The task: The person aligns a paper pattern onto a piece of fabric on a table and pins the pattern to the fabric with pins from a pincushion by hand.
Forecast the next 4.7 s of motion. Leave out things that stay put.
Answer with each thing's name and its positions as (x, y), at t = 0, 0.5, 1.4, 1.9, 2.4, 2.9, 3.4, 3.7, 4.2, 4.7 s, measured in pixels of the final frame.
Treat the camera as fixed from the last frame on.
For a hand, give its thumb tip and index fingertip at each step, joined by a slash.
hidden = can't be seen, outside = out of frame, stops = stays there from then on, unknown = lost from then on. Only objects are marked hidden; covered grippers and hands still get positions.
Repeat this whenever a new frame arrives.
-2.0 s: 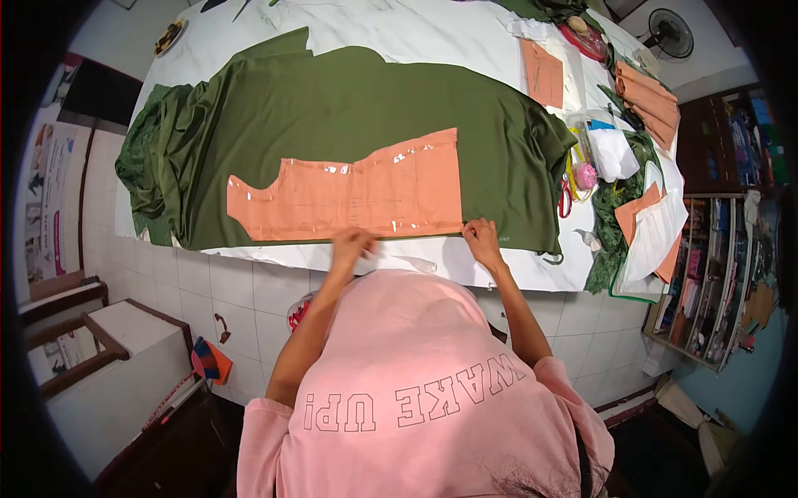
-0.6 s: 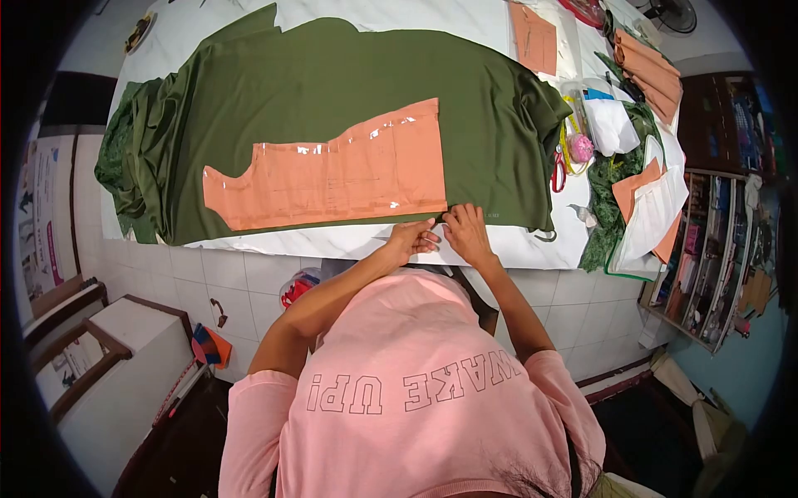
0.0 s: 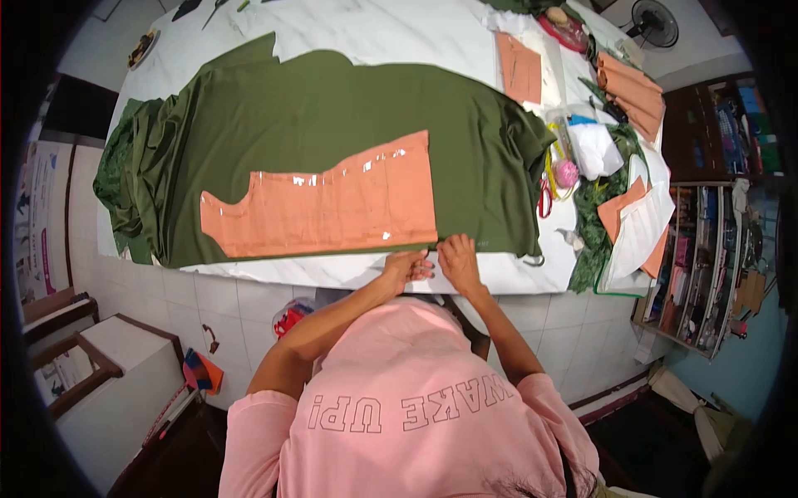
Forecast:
large olive green fabric: (324, 137) (326, 132) (339, 137) (342, 137) (344, 138) (326, 143) (290, 142) (297, 140) (307, 138) (307, 138)
left hand: (425, 252)/(425, 257) (425, 255)/(426, 261) (424, 256)/(426, 263) (424, 256)/(425, 262) (424, 254)/(426, 261) (385, 247)/(394, 255) (251, 255)/(258, 253) (225, 255)/(216, 259) (236, 237)/(213, 222) (245, 247)/(220, 230)
right hand: (441, 253)/(441, 248) (455, 146)/(458, 144) (455, 77)/(458, 75) (454, 75)/(457, 74) (449, 75)/(458, 69) (452, 220)/(465, 198) (457, 227)/(470, 205) (456, 229)/(464, 224) (436, 232)/(446, 236) (437, 233)/(444, 237)

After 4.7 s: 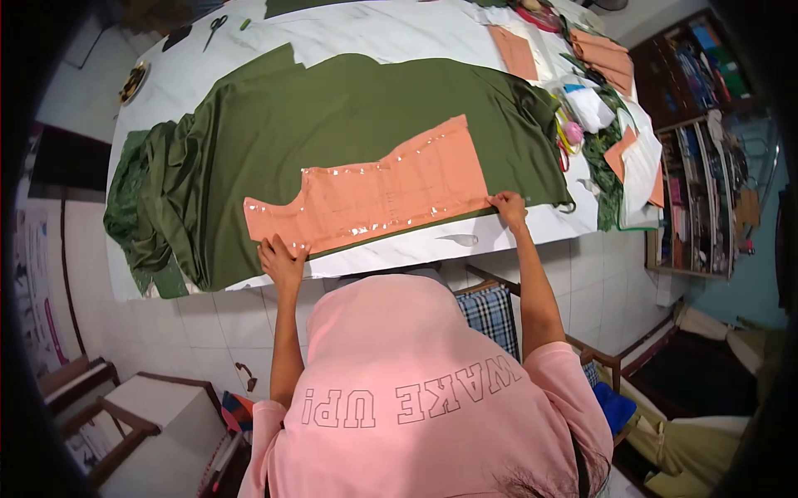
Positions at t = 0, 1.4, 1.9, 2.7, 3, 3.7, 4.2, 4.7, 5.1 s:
pink pincushion: (572, 132) (572, 132) (573, 130) (501, 136) stops
right hand: (486, 199)/(493, 202) (564, 134)/(576, 126) (567, 133)/(579, 129) (507, 143)/(507, 130) (512, 137)/(511, 130) (506, 209)/(506, 202) (504, 212)/(504, 208) stops

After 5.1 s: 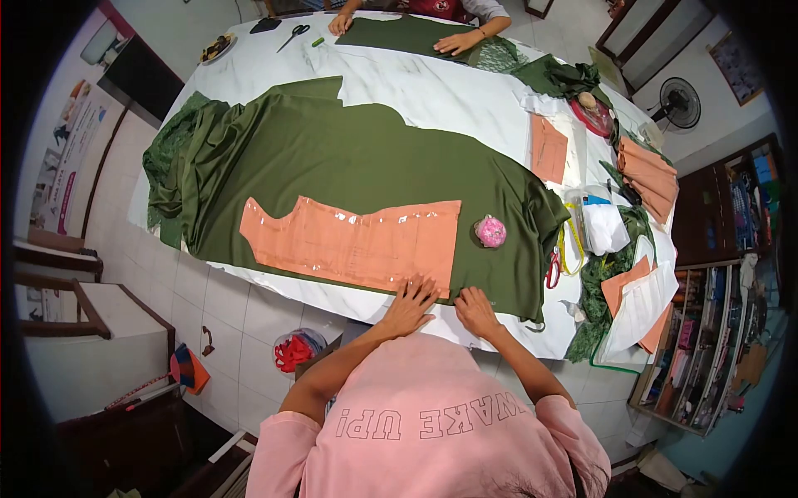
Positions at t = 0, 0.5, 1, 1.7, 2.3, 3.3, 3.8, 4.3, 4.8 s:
right hand: (458, 310)/(459, 303) (460, 311)/(459, 304) (461, 308)/(461, 306) (460, 307)/(463, 304) (460, 310)/(463, 303) (456, 307)/(456, 304) (448, 293)/(445, 282) (501, 238)/(502, 231) (499, 227)/(500, 225)

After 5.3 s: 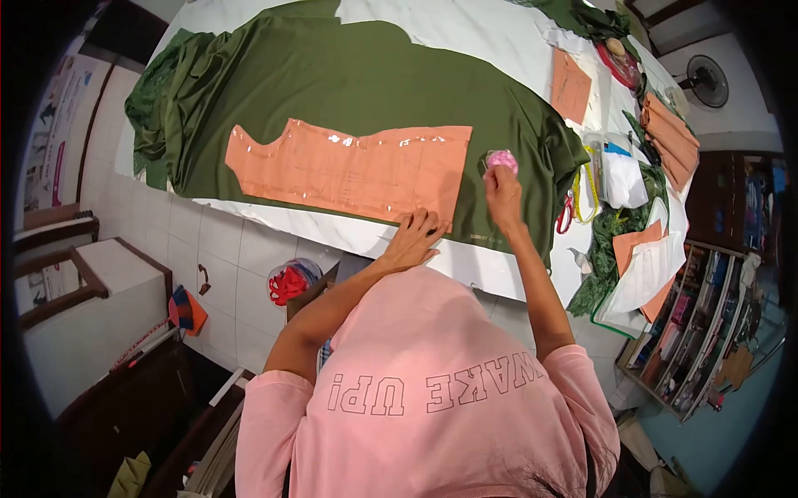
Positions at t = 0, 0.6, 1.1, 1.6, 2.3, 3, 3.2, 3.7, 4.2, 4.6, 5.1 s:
left hand: (437, 251)/(446, 223) (438, 251)/(439, 223) (435, 253)/(439, 224) (436, 255)/(437, 224) (436, 250)/(434, 220) (432, 248)/(432, 220) (432, 246)/(432, 218) (422, 239)/(425, 217) (253, 184)/(248, 176) (238, 163)/(227, 148) (298, 168)/(302, 143)
right hand: (491, 177)/(491, 176) (462, 218)/(460, 213) (455, 222)/(453, 216) (448, 221)/(448, 212) (445, 217)/(445, 212) (446, 216)/(445, 212) (444, 217)/(443, 213) (436, 213)/(435, 205) (407, 213)/(412, 194) (376, 199)/(399, 176) (375, 198)/(397, 175)

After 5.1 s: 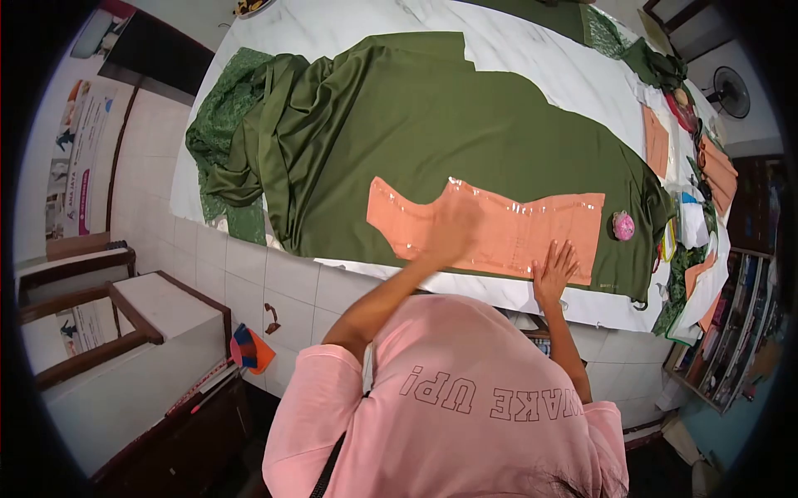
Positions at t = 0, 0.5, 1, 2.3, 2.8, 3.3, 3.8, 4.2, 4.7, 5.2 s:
left hand: (466, 233)/(469, 207) (441, 219)/(440, 188) (355, 206)/(340, 193) (375, 205)/(371, 190) (361, 209)/(358, 202) (429, 245)/(420, 216) (435, 250)/(419, 218) (474, 256)/(460, 226) unknown

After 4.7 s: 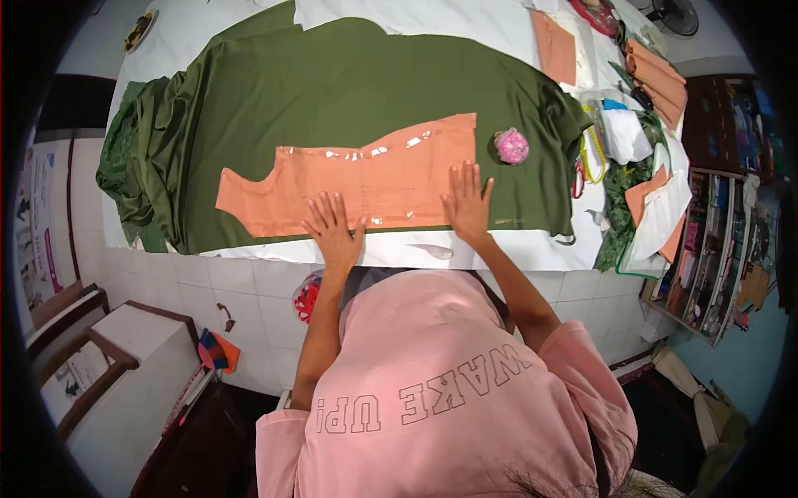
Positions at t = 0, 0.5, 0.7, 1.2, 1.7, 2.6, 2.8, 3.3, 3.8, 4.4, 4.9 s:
right hand: (447, 196)/(456, 168) (429, 206)/(426, 174) (430, 205)/(427, 172) unknown

